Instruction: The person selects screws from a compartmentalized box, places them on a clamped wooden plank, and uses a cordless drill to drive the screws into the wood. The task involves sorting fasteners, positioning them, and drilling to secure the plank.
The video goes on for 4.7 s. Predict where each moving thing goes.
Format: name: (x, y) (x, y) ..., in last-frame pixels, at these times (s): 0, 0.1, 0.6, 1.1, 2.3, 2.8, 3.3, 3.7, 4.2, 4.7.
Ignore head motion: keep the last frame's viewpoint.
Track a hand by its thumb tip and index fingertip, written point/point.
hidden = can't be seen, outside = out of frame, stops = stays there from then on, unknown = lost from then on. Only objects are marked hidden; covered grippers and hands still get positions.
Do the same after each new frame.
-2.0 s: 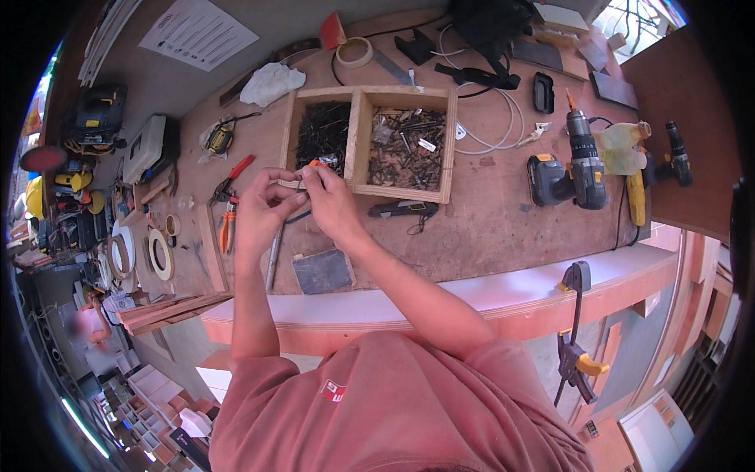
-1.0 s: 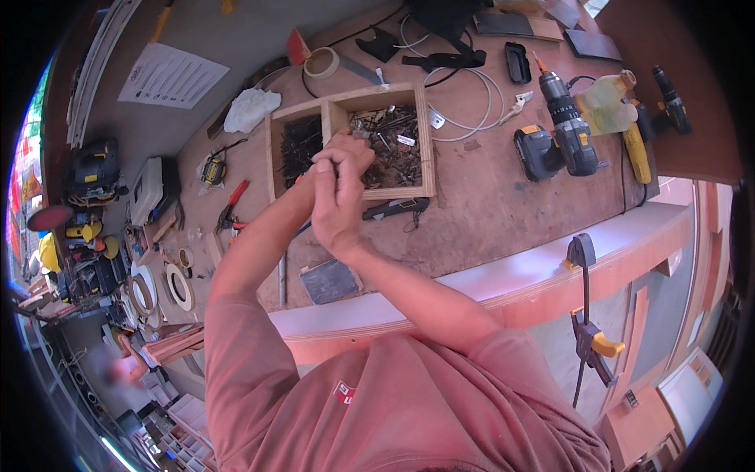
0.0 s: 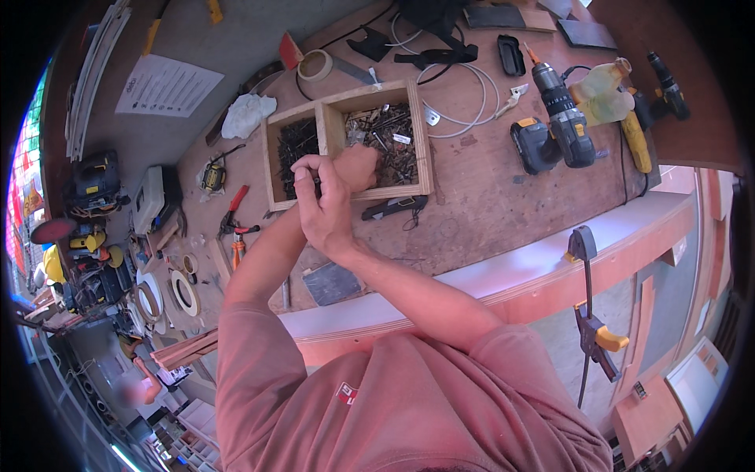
bunch of black screws: (317, 186) (319, 185) (381, 128) (386, 136) (431, 120) (429, 120) (404, 123) (424, 119) (428, 119) (433, 118)
left hand: (369, 176)/(370, 166) (367, 173)/(369, 164) (327, 131)/(325, 130) (354, 123)/(351, 112) (356, 140)/(354, 139) (360, 147)/(357, 149) (363, 122)/(364, 124) (351, 106)/(348, 105) (364, 129)/(362, 126) (375, 141)/(364, 140)
right hand: (299, 172)/(298, 167) (302, 171)/(299, 167) (401, 113)/(393, 112) (399, 103)/(386, 107) (448, 97)/(435, 97) (447, 95)/(436, 94) (415, 94)/(403, 91) (443, 94)/(428, 88) (446, 92)/(436, 89) (453, 91)/(442, 88)

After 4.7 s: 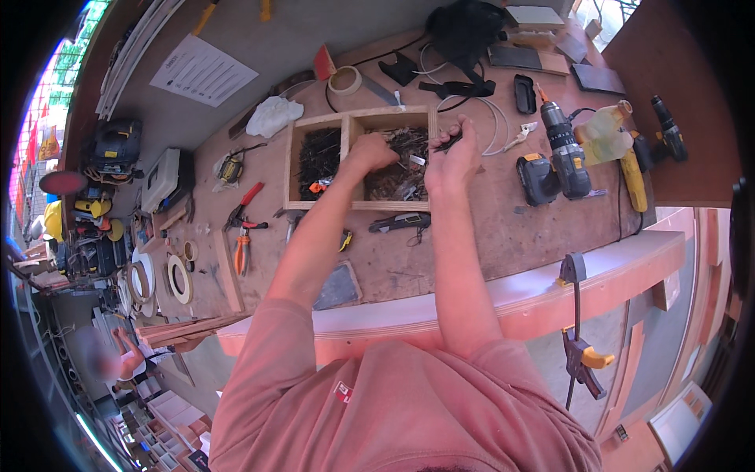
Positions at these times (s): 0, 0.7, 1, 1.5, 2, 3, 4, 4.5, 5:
bunch of black screws: (448, 143) (410, 146) (417, 141) (467, 142) (468, 147) (449, 142) (456, 144) (437, 138) (443, 142)
left hand: (391, 160)/(380, 157) (366, 127)/(370, 126) (404, 140)/(397, 137) (394, 132)/(390, 128) (400, 154)/(394, 148) (409, 125)/(408, 127) (386, 147)/(386, 139) (406, 128)/(400, 119) (378, 138)/(376, 132)
right hand: (469, 121)/(460, 117) (430, 118)/(412, 122) (432, 117)/(414, 118) (483, 123)/(472, 124) (486, 129)/(478, 129) (468, 120)/(454, 118) (477, 123)/(464, 123) (457, 106)/(442, 115) (461, 120)/(456, 118)

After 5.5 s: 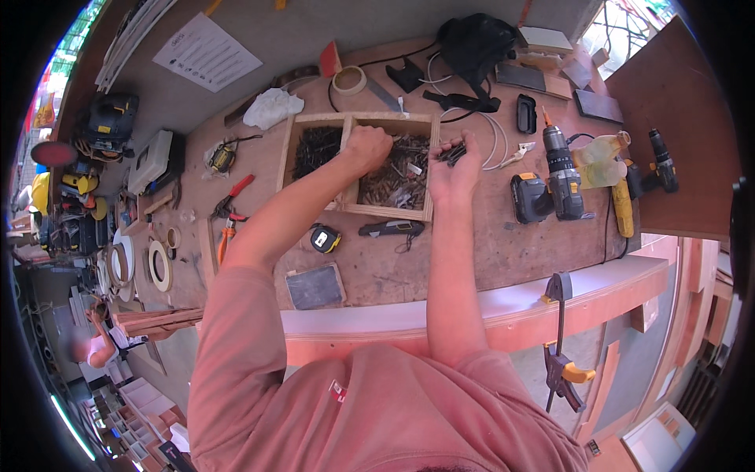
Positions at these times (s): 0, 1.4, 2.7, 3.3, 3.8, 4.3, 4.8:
bunch of black screws: (453, 153) (446, 155) (453, 155) (454, 155) (470, 157) stops
left hand: (378, 150)/(375, 148) (366, 179)/(363, 178) (392, 154)/(394, 146) (407, 159)/(409, 150) (404, 152)/(410, 148) (403, 154)/(407, 145) (393, 153)/(402, 144)
right hand: (466, 133)/(462, 135) (464, 130)/(457, 133) (468, 134)/(464, 137) (469, 135)/(463, 138) (484, 138)/(479, 143) stops

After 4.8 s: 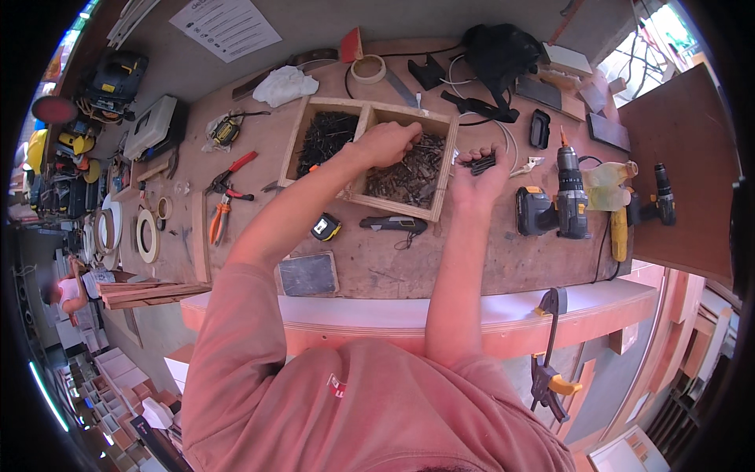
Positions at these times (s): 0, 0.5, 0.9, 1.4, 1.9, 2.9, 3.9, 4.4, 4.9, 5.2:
bunch of black screws: (480, 164) (480, 164) (480, 164) (479, 164) (480, 164) (464, 160) stops
left hand: (404, 148)/(414, 140) (415, 150)/(418, 146) (411, 146)/(407, 138) (422, 150)/(420, 141) (414, 145)/(415, 137) (465, 149)/(460, 138) (381, 165)/(376, 163) (381, 136)/(389, 132) (373, 154)/(370, 151) (378, 149)/(374, 149)
right hand: (498, 147)/(492, 149) (498, 146)/(491, 147) (497, 146)/(490, 145) (497, 147)/(490, 145) (496, 146)/(491, 146) (487, 137)/(468, 135) (490, 143)/(480, 143) stops

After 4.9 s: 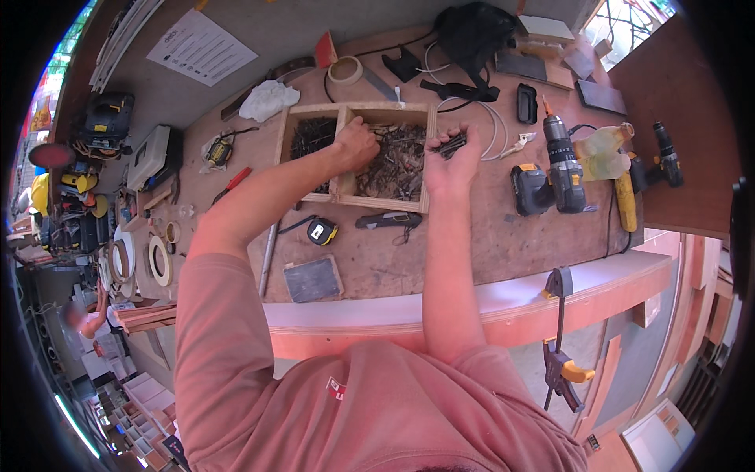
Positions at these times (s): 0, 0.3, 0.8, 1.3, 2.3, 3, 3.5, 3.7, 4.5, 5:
left hand: (361, 154)/(358, 151) (365, 148)/(362, 148) (368, 144)/(364, 143) (369, 142)/(366, 139) (369, 138)/(372, 133) (376, 148)/(381, 139) (431, 125)/(406, 121) (445, 140)/(418, 129) (371, 170)/(369, 169) (396, 151)/(391, 149)

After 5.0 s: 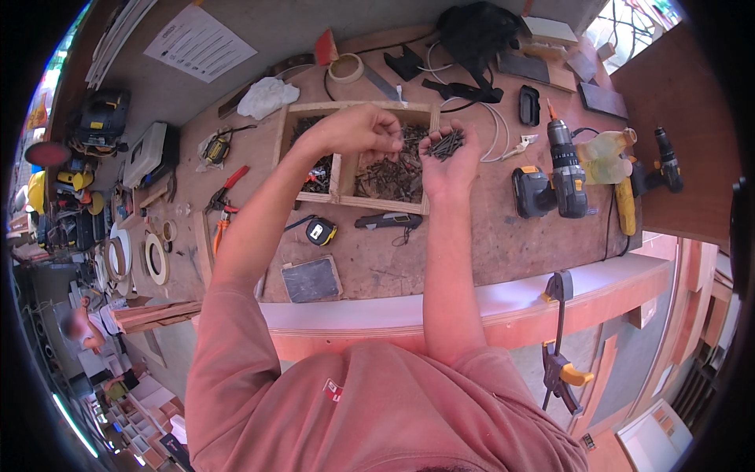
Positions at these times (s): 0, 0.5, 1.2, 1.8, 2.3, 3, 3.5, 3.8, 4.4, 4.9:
bunch of black screws: (445, 145) (451, 147) (458, 149) (465, 150) stops
left hand: (400, 152)/(395, 150) (392, 139)/(396, 129) (387, 146)/(402, 131) (407, 140)/(403, 131) (390, 137)/(393, 124) (379, 164)/(396, 154) (380, 165)/(399, 155) (382, 172)/(398, 163) (406, 172)/(405, 165) (409, 174)/(404, 166)
right hand: (469, 125)/(456, 125) (472, 124)/(461, 124) (478, 126)/(468, 128) stops

